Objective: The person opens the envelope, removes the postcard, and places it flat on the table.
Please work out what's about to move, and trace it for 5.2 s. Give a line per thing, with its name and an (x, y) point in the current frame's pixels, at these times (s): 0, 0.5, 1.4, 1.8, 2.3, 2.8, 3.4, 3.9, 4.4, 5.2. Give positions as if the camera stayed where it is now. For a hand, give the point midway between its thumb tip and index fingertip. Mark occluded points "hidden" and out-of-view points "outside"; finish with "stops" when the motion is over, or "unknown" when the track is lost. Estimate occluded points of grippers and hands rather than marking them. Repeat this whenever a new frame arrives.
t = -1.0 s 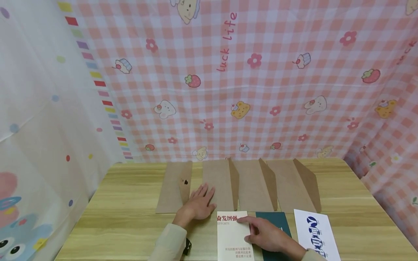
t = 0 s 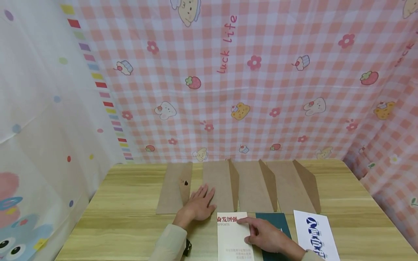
right hand: (238, 227) (237, 226) (234, 213) (232, 207) (223, 200) (211, 197) (201, 191) (193, 193) (189, 196) (182, 197)

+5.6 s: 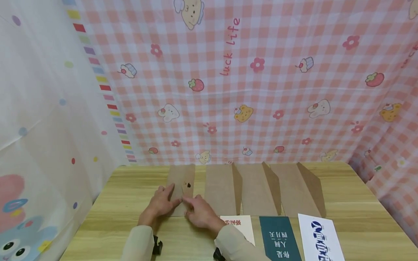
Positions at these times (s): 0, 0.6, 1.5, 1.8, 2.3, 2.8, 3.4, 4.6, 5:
right hand: (184, 201) (186, 200) (195, 196) (196, 195) (197, 193) (196, 189) stops

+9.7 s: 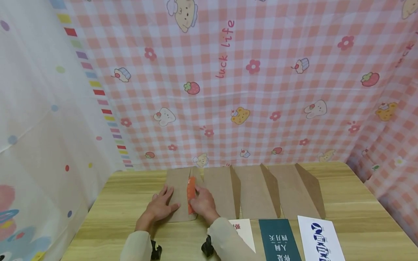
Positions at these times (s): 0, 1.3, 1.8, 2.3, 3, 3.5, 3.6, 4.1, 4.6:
right hand: (192, 189) (194, 189) (195, 189) (196, 190) (197, 190) (198, 193) (198, 193) (200, 192) (202, 192)

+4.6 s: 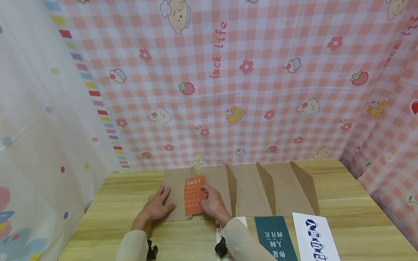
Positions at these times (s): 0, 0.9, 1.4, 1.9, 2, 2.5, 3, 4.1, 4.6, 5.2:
orange postcard: (194, 195) (196, 196) (198, 196) (198, 196) (198, 196) (200, 195) (200, 196) (197, 213) (195, 221) (194, 231)
right hand: (199, 191) (202, 192) (203, 192) (204, 192) (204, 192) (206, 191) (207, 191) (203, 206) (201, 215) (200, 225)

